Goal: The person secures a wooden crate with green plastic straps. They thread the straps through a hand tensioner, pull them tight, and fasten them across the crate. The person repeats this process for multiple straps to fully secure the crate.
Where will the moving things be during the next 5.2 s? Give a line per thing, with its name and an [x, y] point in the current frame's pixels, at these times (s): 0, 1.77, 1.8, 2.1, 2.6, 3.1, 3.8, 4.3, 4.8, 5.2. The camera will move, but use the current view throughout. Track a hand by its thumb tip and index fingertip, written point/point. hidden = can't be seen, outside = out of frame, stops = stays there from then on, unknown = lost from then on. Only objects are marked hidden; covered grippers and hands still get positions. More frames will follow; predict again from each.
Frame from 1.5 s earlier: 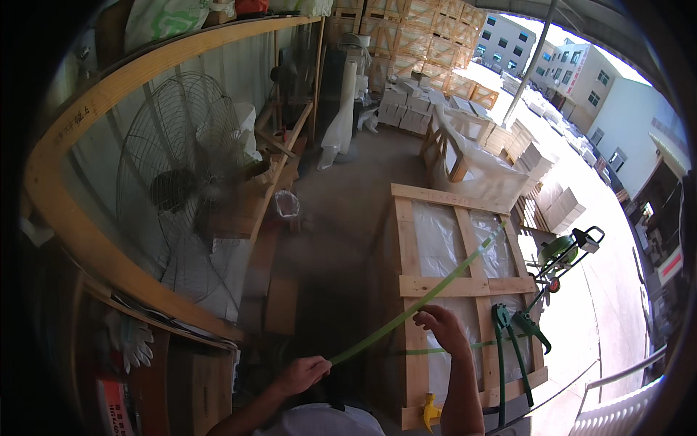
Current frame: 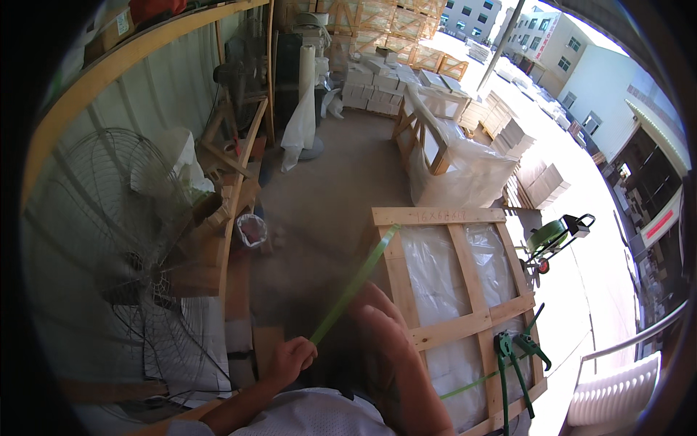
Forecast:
long green plastic strap: [346, 296] [316, 390] [317, 389] [316, 386] [306, 386] [310, 369] [291, 365] [287, 367] [286, 373] [284, 378]
cardboard box with purple logo: [248, 343] [248, 343] [248, 343] [248, 343] [248, 343] [244, 339] [232, 348] [231, 356] [237, 356] [241, 355]
left hand: [310, 344]/[313, 356] [291, 418]/[287, 428] [291, 415]/[287, 425] [294, 405]/[290, 414] [288, 393]/[285, 401] [304, 380]/[299, 383] [287, 375]/[284, 376] [280, 375]/[278, 378] [280, 380]/[279, 385] [248, 390]/[264, 392]
right hand: [368, 303]/[362, 284] [338, 351]/[337, 354] [339, 350]/[339, 354] [344, 356]/[344, 359] [332, 362]/[330, 366] [279, 357]/[277, 360] [264, 362]/[260, 366] [263, 380]/[259, 382] [262, 374]/[260, 376] [267, 370]/[265, 374]

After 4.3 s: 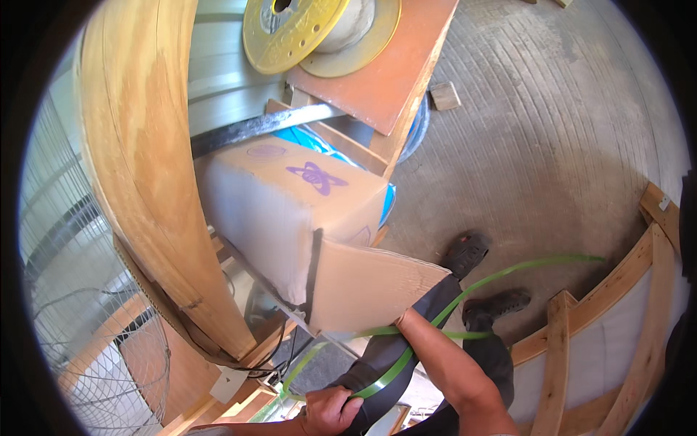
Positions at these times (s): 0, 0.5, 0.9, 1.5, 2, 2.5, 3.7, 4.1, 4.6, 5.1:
long green plastic strap: [401, 365] [389, 366] [393, 331] [381, 318] [389, 284] [404, 308] [373, 318] [454, 341] [473, 351] [494, 288]
cardboard box with purple logo: [310, 229] [323, 233] [332, 238] [326, 222] [318, 231] [320, 240] [303, 243] [309, 239] stops
left hand: [361, 398]/[352, 399] [357, 391]/[349, 393] [307, 326]/[342, 326] [311, 315]/[327, 316] [301, 313]/[331, 314] [301, 320]/[324, 318] [320, 334]/[333, 342] [384, 378]/[377, 386] [371, 380]/[361, 380] [449, 321]/[430, 330]
right hand: [356, 296]/[353, 284] [364, 280]/[362, 270] [382, 271]/[377, 264] [379, 256]/[376, 250] [363, 177]/[367, 184] [407, 231]/[396, 238] [416, 251]/[389, 261] [503, 324]/[508, 317] [565, 297]/[555, 288] [542, 288]/[521, 290]

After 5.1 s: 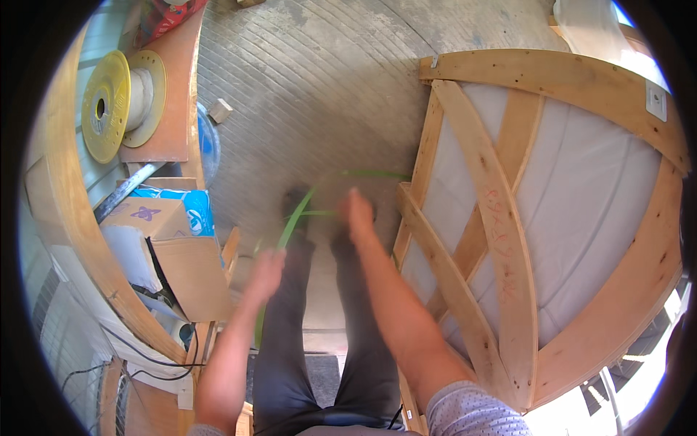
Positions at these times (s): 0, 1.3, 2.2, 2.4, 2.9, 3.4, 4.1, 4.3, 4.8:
long green plastic strap: [300, 209] [326, 241] [331, 191] [384, 160] [352, 190] [393, 210] [370, 175] [360, 191] [369, 189]
left hand: [282, 250]/[278, 267] [296, 293]/[292, 297] [320, 204]/[313, 211] [366, 177]/[355, 179] [359, 154]/[355, 165] [374, 218]/[375, 232] [363, 193]/[367, 198] [378, 157]/[381, 161] [315, 213]/[317, 219]
right hand: [354, 189]/[342, 202] [367, 172]/[362, 175] [381, 183]/[369, 196] [316, 235]/[302, 232] [345, 203]/[332, 208] [410, 152]/[400, 158] [405, 169]/[383, 176] [361, 211]/[351, 214] [397, 175]/[399, 182]

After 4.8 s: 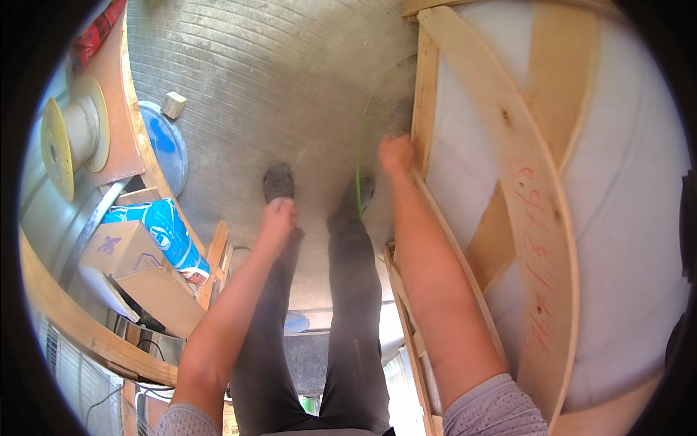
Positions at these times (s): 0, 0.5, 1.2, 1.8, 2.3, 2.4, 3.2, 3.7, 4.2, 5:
left hand: [291, 201]/[297, 206] [240, 284]/[249, 284] [179, 297]/[184, 294] [249, 339]/[247, 330] outside/[431, 432] outside [461, 419]/[473, 415] [455, 420]/[469, 415] [449, 425]/[463, 419] [435, 408]/[436, 405]
right hand: [392, 137]/[396, 145] [348, 265]/[348, 259] [350, 349]/[340, 341] [362, 361]/[355, 356] [308, 376]/[303, 370] [297, 375]/[291, 368] [332, 387]/[329, 383] [385, 377]/[382, 373] [413, 376]/[410, 374] [447, 363]/[443, 360]

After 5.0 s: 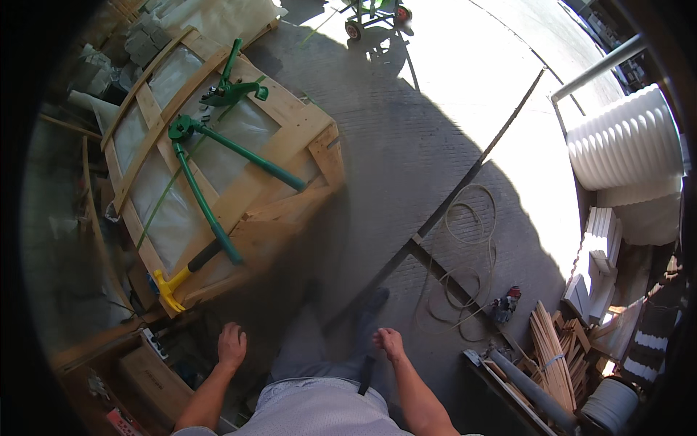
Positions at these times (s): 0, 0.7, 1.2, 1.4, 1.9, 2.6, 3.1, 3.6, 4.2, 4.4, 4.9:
long green plastic strap: [310, 35] [310, 35] [347, 243] [335, 238] [340, 241] [334, 278] [296, 284] [240, 248] [192, 203] [185, 186] [180, 143]
left hand: [243, 334]/[239, 327] [322, 256]/[315, 253] [323, 260]/[321, 259] [323, 264]/[319, 266] [310, 298]/[303, 300] [295, 327]/[289, 326] [242, 333]/[238, 337] [182, 326]/[181, 327] [139, 270]/[140, 269] [121, 238]/[123, 238] [120, 163]/[118, 165]
right hand: [379, 331]/[377, 332] [347, 304]/[342, 307] [337, 262]/[343, 268] [349, 266]/[351, 270] [378, 266]/[374, 269] [372, 216]/[365, 218] [369, 177]/[359, 175] [358, 97]/[352, 97] [308, 80]/[303, 85] [307, 82]/[304, 84] [317, 79]/[309, 79]

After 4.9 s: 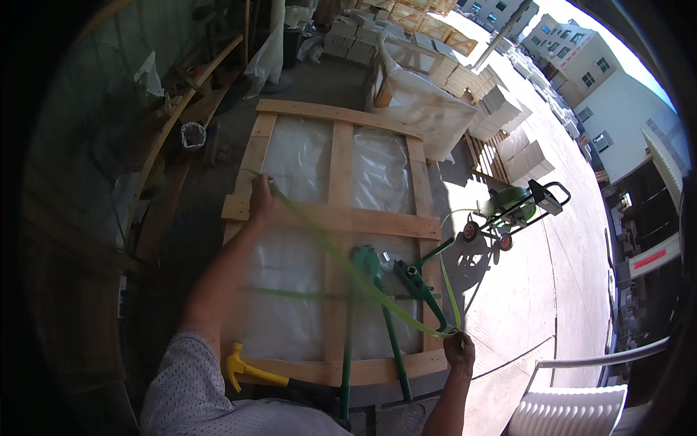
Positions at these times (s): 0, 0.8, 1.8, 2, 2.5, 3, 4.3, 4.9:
long green plastic strap: [354, 272] [410, 328] [450, 299] [446, 296] [426, 295] [417, 292] [398, 284] [389, 276]
left hand: [275, 183]/[270, 177] [332, 253]/[343, 252] [403, 273]/[414, 275] [418, 286]/[423, 288] [438, 314]/[436, 320] [424, 301]/[429, 305] [450, 332]/[449, 337] [374, 293]/[376, 293]
right hand: [461, 332]/[458, 329] [457, 351]/[454, 350] [472, 345]/[470, 350] [469, 337]/[468, 342] [468, 323]/[463, 320] [473, 303]/[467, 307] [390, 297]/[390, 298] [391, 292]/[392, 295]

